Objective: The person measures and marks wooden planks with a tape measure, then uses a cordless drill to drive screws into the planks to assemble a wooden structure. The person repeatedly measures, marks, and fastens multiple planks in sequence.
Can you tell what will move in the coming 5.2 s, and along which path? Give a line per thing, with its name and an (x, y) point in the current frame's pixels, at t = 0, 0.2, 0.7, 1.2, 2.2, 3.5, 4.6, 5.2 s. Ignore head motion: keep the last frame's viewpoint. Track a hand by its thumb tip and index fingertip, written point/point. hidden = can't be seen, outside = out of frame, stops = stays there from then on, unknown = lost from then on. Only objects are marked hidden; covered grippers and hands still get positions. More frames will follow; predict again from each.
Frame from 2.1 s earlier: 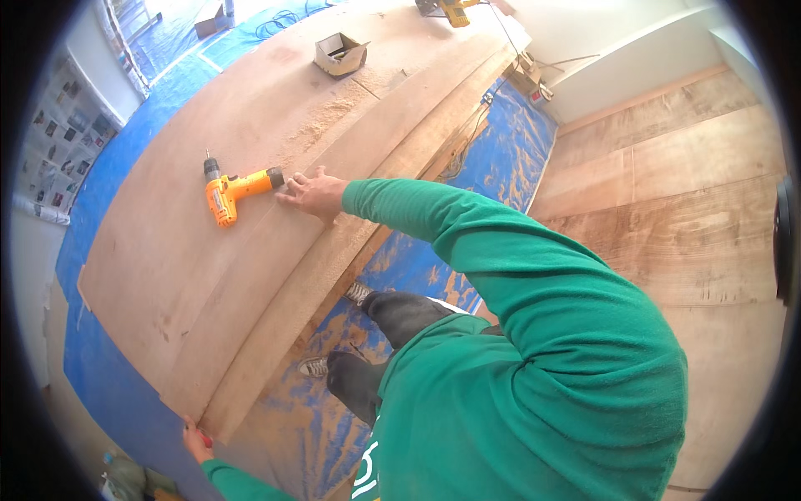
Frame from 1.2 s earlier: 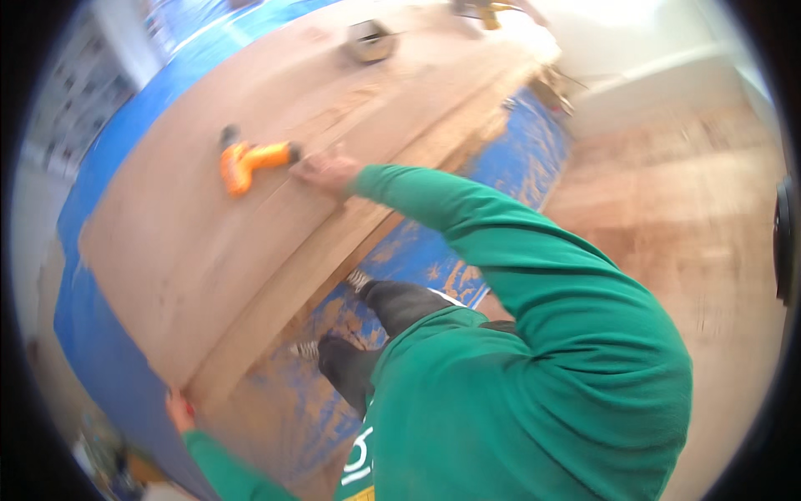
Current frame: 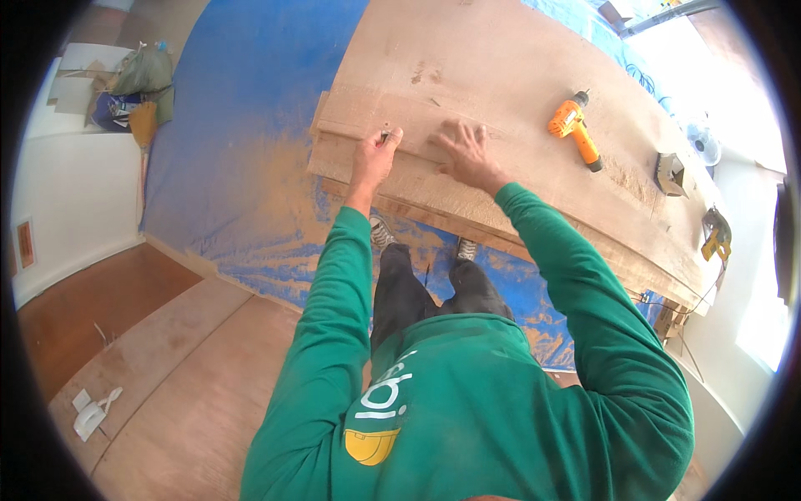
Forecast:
red tape measure: (384, 138) (387, 168) (403, 168) (368, 118) (354, 117) (361, 123) (348, 215) (362, 234)
left hand: (397, 128)/(397, 144) (389, 141)/(392, 149) (406, 154)/(405, 137) (381, 120)/(371, 116) (360, 123)/(358, 116) (392, 132)/(356, 119) (355, 208)/(352, 220) (372, 223)/(363, 232)
right hand: (439, 169)/(431, 129) (437, 165)/(428, 144) (414, 146)/(415, 151) (411, 158)/(416, 153) (401, 160)/(401, 159) (411, 157)/(406, 154) (412, 167)/(413, 158) (414, 168)/(416, 157)

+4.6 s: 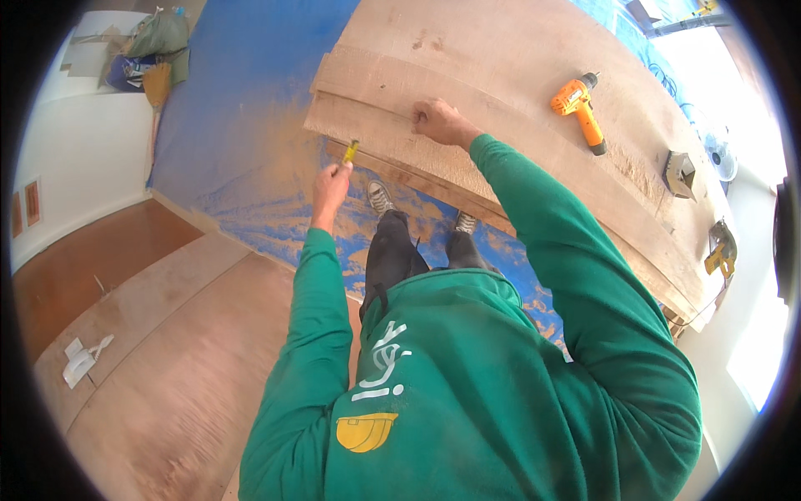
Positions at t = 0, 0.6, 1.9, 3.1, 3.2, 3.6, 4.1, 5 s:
red tape measure: (342, 173) (354, 193) (327, 184) stops
long plywood strip: (527, 143) (524, 139) (494, 126) (500, 122) (501, 123) (501, 124) stops
left hand: (350, 166)/(346, 179) (365, 182)/(356, 191) (332, 166)/(331, 184) stops
right hand: (408, 130)/(411, 122) (410, 131)/(414, 121) (421, 114)/(436, 51) (426, 113)/(442, 61) stops

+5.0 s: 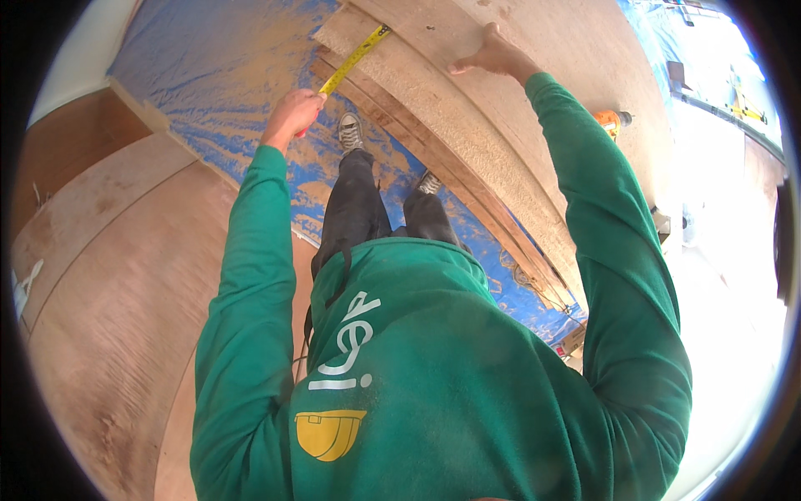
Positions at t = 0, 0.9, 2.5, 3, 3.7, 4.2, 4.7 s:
red tape measure: (309, 115) (309, 116) (312, 121) (312, 117) outside outside outside
long plywood strip: (522, 120) (527, 117) (529, 119) (529, 116) (532, 135) (555, 143) (542, 155)
left hand: (323, 94)/(316, 110) (324, 92)/(315, 111) (331, 100)/(319, 115) (324, 97)/(318, 116) outside (494, 1)/outside outside
right hand: (451, 71)/(489, 27) (454, 70)/(489, 24) (454, 73)/(493, 27) (454, 69)/(491, 25) (449, 79)/(487, 41) (447, 81)/(481, 43) (459, 66)/(510, 36)

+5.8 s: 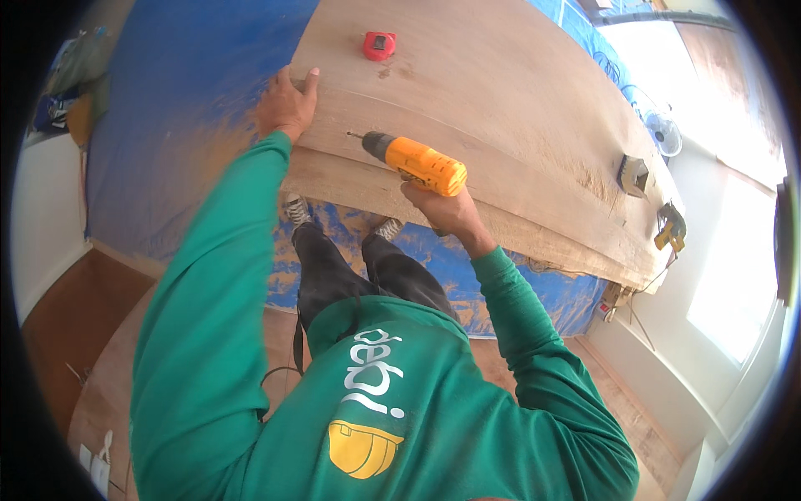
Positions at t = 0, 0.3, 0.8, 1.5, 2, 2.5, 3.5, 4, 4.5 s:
orange cordless drill: (421, 164) (421, 160) (417, 160) (393, 130) (397, 145) (409, 154) (416, 158) (403, 152) (400, 149)
long plywood strip: (488, 178) (492, 174) (493, 174) (514, 175) (511, 184) stops
left hand: (315, 72)/(284, 68) (316, 72)/(284, 67) (318, 72)/(286, 66) (331, 72)/(299, 67) (339, 72)/(308, 67) (338, 72)/(308, 68) (332, 70)/(302, 64) stops
right hand: (408, 189)/(406, 172) (413, 187)/(410, 170) (411, 182)/(408, 166) (408, 159)/(405, 138) (411, 173)/(414, 156) (404, 183)/(413, 168) (408, 181)/(421, 160) (398, 180)/(409, 159) (400, 175)/(408, 159)

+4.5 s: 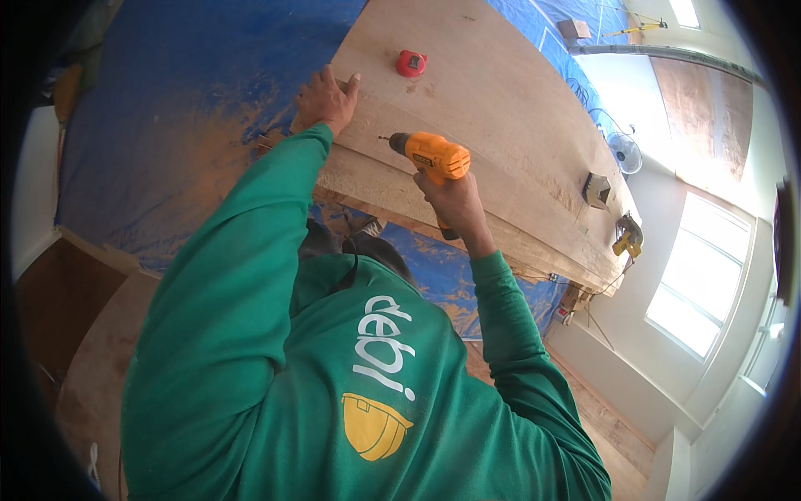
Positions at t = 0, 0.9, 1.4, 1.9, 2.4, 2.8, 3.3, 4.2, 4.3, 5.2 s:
orange cordless drill: (434, 155) (432, 148) (432, 149) (428, 148) (426, 147) (460, 179) (447, 350) (458, 276) (451, 275) hidden
long plywood strip: (498, 197) (500, 198) (503, 197) (504, 198) (504, 196) (506, 198) (485, 188) (489, 143) stops
left hand: (356, 78)/(323, 67) (358, 78)/(326, 67) (360, 79)/(328, 68) (362, 80)/(329, 69) (363, 82)/(330, 70) (359, 79)/(326, 67) (324, 110)/(309, 85) (259, 278)/(258, 279) (270, 296)/(266, 293) outside
right hand: (421, 177)/(426, 165) (420, 174)/(422, 162) (420, 174)/(420, 161) (422, 174)/(420, 158) (421, 172)/(417, 156) (439, 199)/(442, 186) (426, 346)/(432, 343) (435, 281)/(436, 278) (435, 284)/(436, 281) (422, 312)/(421, 309)

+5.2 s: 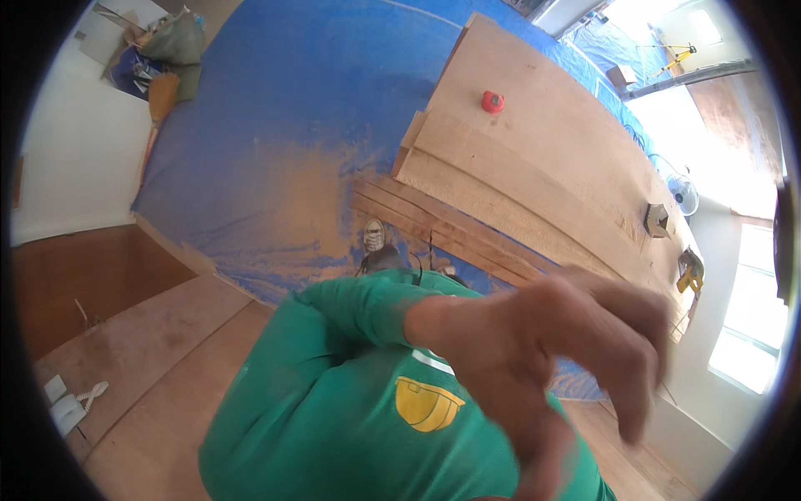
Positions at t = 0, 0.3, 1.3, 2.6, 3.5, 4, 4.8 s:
orange cordless drill: hidden hidden hidden (473, 416) (516, 408) (550, 439) (612, 401)
red tape measure: (493, 101) (493, 101) (493, 101) (506, 106) (642, 263) (640, 229) hidden
left hand: (536, 491)/(608, 441) (309, 443)/(456, 392) (638, 371)/(650, 365) (514, 97)/(506, 91) (639, 268)/(629, 257) (637, 247)/(634, 232) (637, 265)/(630, 259)
right hand: (497, 338)/(496, 337) (492, 352)/(491, 353) (488, 356)/(485, 357) (459, 410)/(462, 409) (509, 407)/(508, 403) (545, 438)/(543, 436) (607, 403)/(607, 400)

